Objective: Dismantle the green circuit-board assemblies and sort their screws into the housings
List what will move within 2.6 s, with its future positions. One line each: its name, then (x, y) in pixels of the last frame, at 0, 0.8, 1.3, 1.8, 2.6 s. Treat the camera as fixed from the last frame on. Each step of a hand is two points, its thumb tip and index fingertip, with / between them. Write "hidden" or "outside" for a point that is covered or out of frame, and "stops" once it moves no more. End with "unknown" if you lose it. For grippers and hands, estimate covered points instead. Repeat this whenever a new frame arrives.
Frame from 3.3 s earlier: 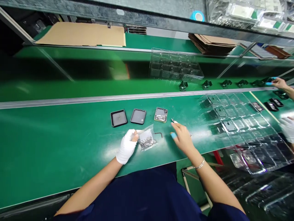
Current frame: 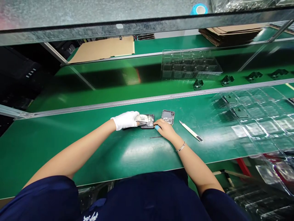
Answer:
clear bag of silver screws: (143, 120) (144, 118) (139, 119) (134, 120) (162, 153)
right hand: (157, 127)/(152, 125) (158, 127)/(153, 125) (154, 120)/(149, 120) (154, 118)/(150, 117) (165, 162)/(166, 153)

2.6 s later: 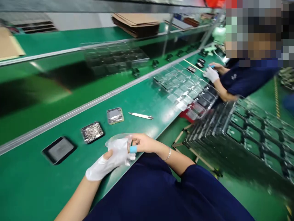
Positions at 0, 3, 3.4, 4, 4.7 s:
clear bag of silver screws: hidden hidden outside (107, 134) (102, 154)

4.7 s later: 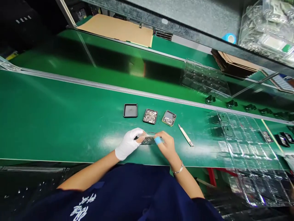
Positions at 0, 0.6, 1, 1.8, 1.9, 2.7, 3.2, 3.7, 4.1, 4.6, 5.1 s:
white craft knife: (186, 135) (183, 132) (182, 132) (153, 140) (152, 141) (177, 130) (184, 138) stops
clear bag of silver screws: (148, 139) (140, 141) (141, 142) (145, 144) (145, 144) (146, 145) (148, 145) (145, 142) (147, 145) (147, 144) (145, 125)
left hand: (145, 135)/(145, 136) (134, 132)/(133, 132) (135, 132)/(134, 130) (139, 135)/(137, 138) (139, 135)/(137, 138) (139, 140)/(136, 144) (145, 137)/(143, 140) (143, 131)/(140, 136) (148, 134)/(144, 137) (142, 134)/(140, 138) (146, 118)/(142, 122)
right hand: (155, 136)/(153, 138) (184, 135)/(185, 134) (184, 138)/(184, 137) (157, 144)/(152, 139) (157, 143)/(150, 137) (183, 136)/(178, 128) (155, 143)/(151, 139) (149, 150)/(144, 149) (153, 141)/(150, 139) (166, 134)/(163, 133) (155, 122)/(148, 122)

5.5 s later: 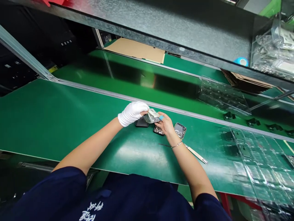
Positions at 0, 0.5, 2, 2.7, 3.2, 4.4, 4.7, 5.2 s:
clear bag of silver screws: (152, 116) (149, 114) (158, 124) (158, 127) (145, 115) (124, 111) (123, 115) (153, 139)
left hand: (149, 111)/(149, 112) (140, 117)/(139, 118) (154, 113)/(155, 116) (150, 120)/(148, 121) (137, 114)/(139, 113) (111, 106)/(109, 105) (110, 111)/(110, 109) (148, 133)/(149, 130)
right hand: (159, 116)/(158, 113) (157, 112)/(156, 108) (167, 122)/(159, 125) (167, 132)/(166, 132) (159, 114)/(152, 112) (137, 144)/(134, 145) (146, 124)/(143, 122) (156, 144)/(154, 142)

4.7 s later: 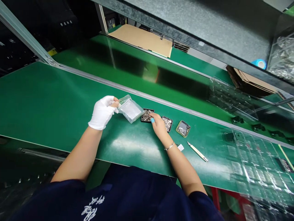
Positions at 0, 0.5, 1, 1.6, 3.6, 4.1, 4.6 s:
clear bag of silver screws: (130, 109) (159, 136) (164, 148) (174, 153) hidden hidden hidden
clear bag of small dark screws: hidden hidden hidden hidden hidden outside (265, 165)
left hand: (118, 104)/(117, 103) (157, 129)/(156, 127) (164, 143)/(158, 144) (172, 147)/(167, 148) unknown
right hand: (152, 120)/(148, 118) (161, 141)/(159, 139) (184, 152)/(180, 149) (192, 156)/(190, 146) outside outside outside/(288, 158)

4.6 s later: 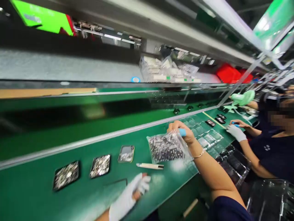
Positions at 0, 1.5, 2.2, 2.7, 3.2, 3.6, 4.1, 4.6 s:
white craft knife: (150, 166) (149, 163) (129, 174) (154, 151) (158, 166) stops
clear bag of small dark screws: (167, 149) (112, 181) (116, 183) (116, 182) (113, 184) (116, 180) (115, 179) (121, 155)
right hand: (176, 129)/(177, 132) (152, 170)/(149, 168) (133, 176)/(124, 172) (155, 156)/(152, 149) (121, 180)/(115, 181) (120, 181)/(114, 181) (123, 177)/(116, 180) (136, 150)/(136, 145)

